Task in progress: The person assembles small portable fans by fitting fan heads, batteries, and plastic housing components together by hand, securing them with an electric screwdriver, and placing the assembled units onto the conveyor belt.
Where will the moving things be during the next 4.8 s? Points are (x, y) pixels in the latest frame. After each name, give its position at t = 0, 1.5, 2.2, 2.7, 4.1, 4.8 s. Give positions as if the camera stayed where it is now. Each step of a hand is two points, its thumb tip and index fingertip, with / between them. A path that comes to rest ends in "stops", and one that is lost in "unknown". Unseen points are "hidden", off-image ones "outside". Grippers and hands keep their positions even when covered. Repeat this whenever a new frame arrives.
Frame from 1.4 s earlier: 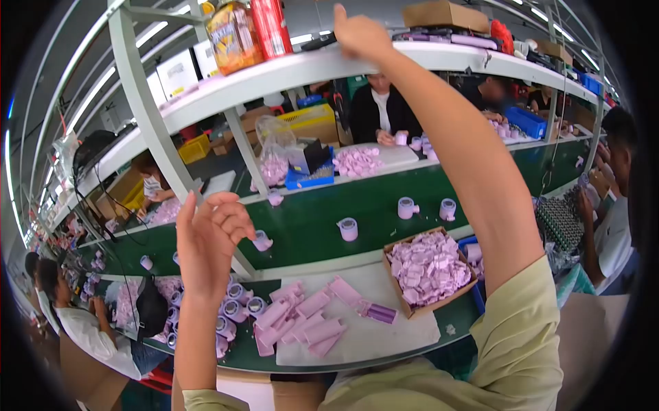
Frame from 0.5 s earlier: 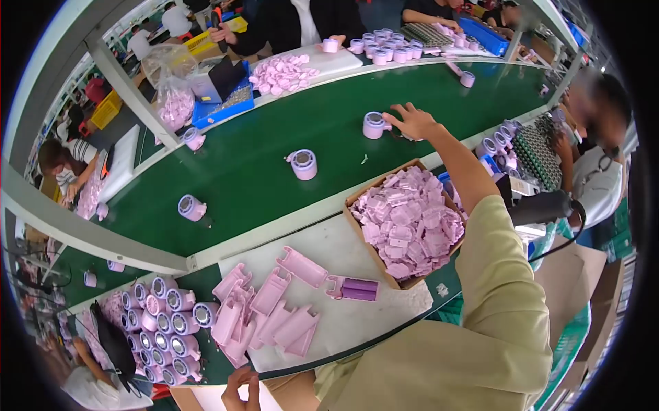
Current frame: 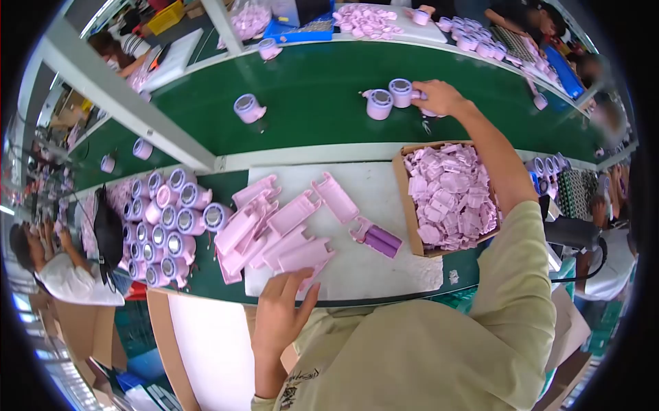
lilac round fan head: (425, 101) (409, 231) (413, 277) (383, 265) (385, 223) (356, 259)
lilac round fan head: (401, 92) (354, 178) stops
pink handle shell: (306, 256) (374, 313) (391, 321) (377, 314) (400, 290) (400, 310)
small pink hinge cover: hidden hidden hidden hidden (409, 273) (407, 300)
left hand: (313, 288)/(308, 275) (365, 299)/(388, 269) (419, 309)/(420, 318) (391, 332)/(402, 305) (400, 287)/(415, 260) (402, 301)/(418, 272)
right hand: (414, 101)/(415, 92) (409, 243)/(402, 220) (416, 296)/(428, 269) (398, 321)/(386, 305) (421, 280)/(420, 268) (410, 308)/(401, 284)

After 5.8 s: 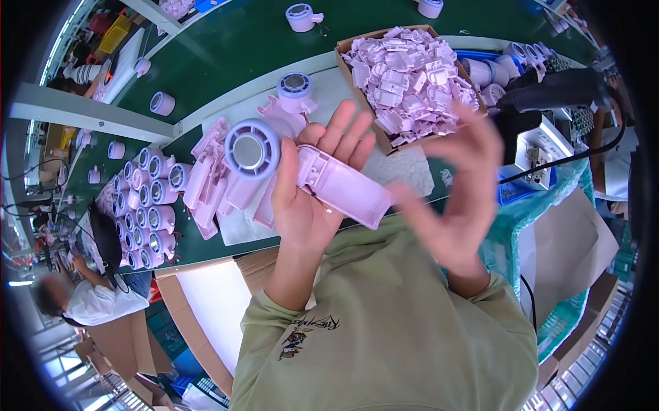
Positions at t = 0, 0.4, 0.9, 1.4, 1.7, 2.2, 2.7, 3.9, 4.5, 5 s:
lilac round fan head: (252, 152) (308, 135) (428, 178) (452, 180) (453, 172) (452, 167) (454, 166) (461, 169) (449, 159) (433, 119)
pink handle shell: (345, 188) (363, 219) (436, 252) (437, 253) (444, 249) (442, 244) (439, 240) (440, 240) (443, 243) (415, 214)
black electric screwdriver: (551, 91) (565, 94) (608, 229) (607, 223) (573, 254) (563, 243) (563, 239) (568, 238) (565, 236) (603, 212)
small pink hinge cover: (311, 169) (345, 182) (434, 229) (444, 231) (451, 220) (448, 218) (448, 217) (451, 219) (449, 216) hidden
left hand: (276, 147)/(319, 129) (319, 150)/(345, 150) (443, 200)/(449, 215) (460, 204)/(468, 217) (465, 195)/(470, 206) (467, 192)/(467, 205) (469, 192)/(469, 204) (475, 199)/(472, 211) (467, 186)/(467, 198) (457, 163)/(455, 165)
right hand: (400, 186)/(427, 148) (550, 82)/(554, 79) (606, 197)/(609, 192) (610, 204)/(610, 188) (602, 285)/(603, 257) (583, 270)/(583, 240) (588, 270)/(584, 238) (593, 268)/(591, 236) (578, 287)/(577, 256) (622, 242)/(621, 214)

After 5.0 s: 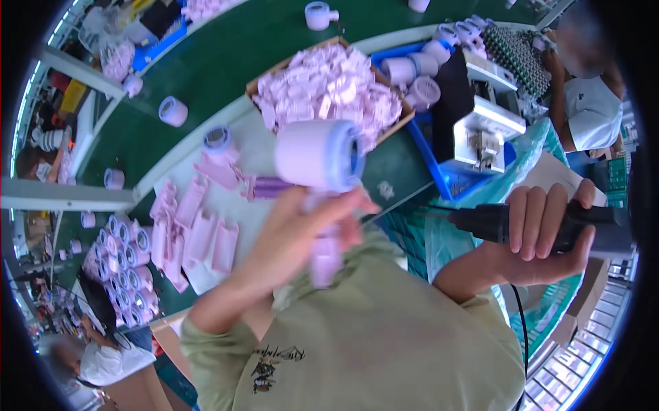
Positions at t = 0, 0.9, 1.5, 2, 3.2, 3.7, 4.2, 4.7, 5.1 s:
lilac round fan head: (319, 155) (267, 5) stops
lilac round fan head: (318, 15) (345, 7) (359, 260) (365, 222) (386, 177) (381, 176) (384, 179) (336, 181) (307, 169)
pink handle shell: (324, 252) (257, 25) stops
pink handle shell with purple batteries: (267, 187) (267, 187) (267, 187) (267, 187) (284, 213) (278, 198) (281, 210) (270, 214) (287, 221)
black electric screwdriver: (541, 226) (570, 140) (471, 69) stops
left hand: (352, 194)/(359, 192) (354, 5)/outside (347, 302)/(381, 281) (313, 260)/(309, 251) (287, 202)/(253, 217) (287, 202)/(267, 204) (285, 206)/(267, 214) (283, 223)/(262, 223) (295, 223)/(266, 228)
right hand: (593, 232)/(586, 199) (527, 148)/(542, 128) (351, 305)/(360, 222) (365, 249)/(380, 171) (378, 199)/(405, 136) (375, 198)/(400, 135) (376, 199)/(403, 137) (341, 197)/(345, 139) (318, 171)/(307, 145)

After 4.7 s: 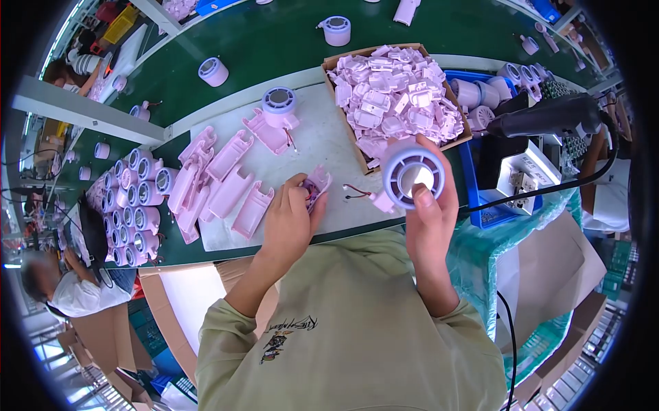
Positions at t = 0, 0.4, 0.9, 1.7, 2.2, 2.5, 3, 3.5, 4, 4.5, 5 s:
lilac round fan head: (413, 175) (389, 155) (396, 162) (391, 168) (371, 160) (365, 161) (343, 155) (347, 155) (325, 132) (341, 140) (350, 145)
pink handle shell with purple batteries: (313, 189) (338, 200) (345, 214) (355, 229) (340, 238) (341, 238) (342, 229) (345, 224) (351, 199) (344, 212) (346, 217)
small pink hinge cover: hidden hidden hidden hidden hidden hidden hidden (418, 115) (373, 172) (357, 193) (348, 191)
left hand: (326, 202)/(307, 195) (347, 205)/(322, 201) (363, 224)/(342, 178) (378, 232)/(387, 215) (272, 186)/(376, 206) (324, 196)/(373, 214) (333, 212)/(364, 186) (340, 219)/(368, 184) (346, 196)/(356, 158) (339, 204)/(358, 176) (339, 206)/(363, 186)
right hand: (417, 190)/(424, 139) (403, 160)/(388, 133) (403, 172)/(407, 129) (399, 180)/(394, 145) (372, 224)/(352, 202) (373, 250)/(351, 224) (405, 211)/(391, 193) (433, 134)/(426, 107) (383, 198)/(388, 155) (370, 201)/(369, 175) (358, 204)/(357, 181)

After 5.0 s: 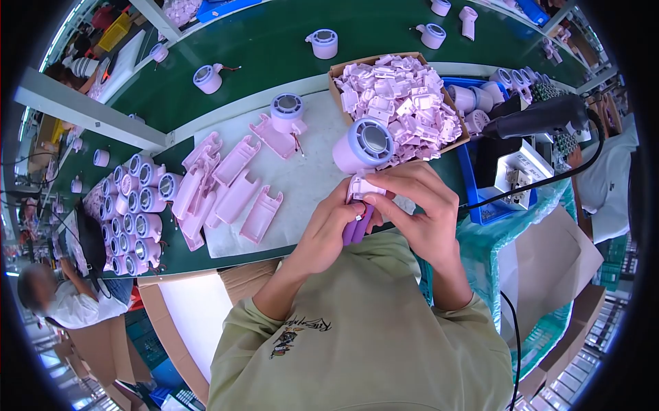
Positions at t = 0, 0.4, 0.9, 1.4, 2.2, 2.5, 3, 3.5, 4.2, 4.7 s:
lilac round fan head: (364, 146) (362, 149) (364, 157) (360, 152) (422, 168) (442, 188) (450, 192) stops
pink handle shell with purple batteries: (358, 216) (356, 217) (356, 226) (354, 232) (409, 233) (425, 246) (429, 246) (427, 246) (425, 248) (429, 244)
black electric screwdriver: (539, 118) (539, 118) (539, 118) (539, 118) (582, 236) (579, 228) (581, 224) (580, 209) (585, 223) (589, 218)
small pink hinge cover: (366, 188) (360, 192) (361, 197) (357, 201) (416, 211) (432, 226) (439, 226) stops
left hand: (355, 204)/(375, 185) (355, 205)/(370, 188) (350, 196)/(374, 198) (332, 186)/(377, 187) (403, 195)/(429, 206) (420, 212)/(442, 224) (432, 211)/(447, 222) stops
right hand: (374, 200)/(375, 178) (374, 206)/(373, 187) (378, 207)/(375, 189) (391, 205)/(401, 174) (588, 214)/(591, 204) (582, 204)/(580, 198) (583, 200)/(578, 195) (576, 183)/(573, 182) (588, 199)/(584, 192) (592, 194)/(589, 192)

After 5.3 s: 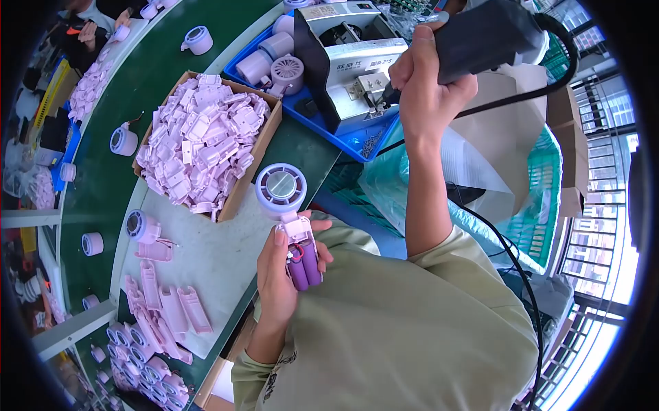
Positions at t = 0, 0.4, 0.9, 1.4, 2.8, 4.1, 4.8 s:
lilac round fan head: (280, 190) (280, 196) (291, 191) (285, 197) (246, 196) hidden (121, 70)
pink handle shell with purple batteries: (303, 257) (303, 264) (311, 260) (308, 265) (295, 256) hidden (128, 103)
black electric screwdriver: (468, 48) (488, 61) (454, 45) (506, 79) (361, 305) (357, 35) (357, 35)
small pink hinge cover: (297, 229) (297, 235) (306, 231) (303, 236) (279, 224) hidden (125, 86)
left hand: (275, 231)/(307, 214) (274, 238)/(308, 219) (284, 231)/(318, 215) (280, 238)/(312, 219) (258, 235)/(285, 200) (134, 103)/(147, 106) (135, 86)/(129, 74)
right hand: (421, 32)/(414, 34) (453, 36)/(443, 33) (410, 23)/(409, 45) (466, 58)/(450, 35) (414, 355)/(382, 290) unknown

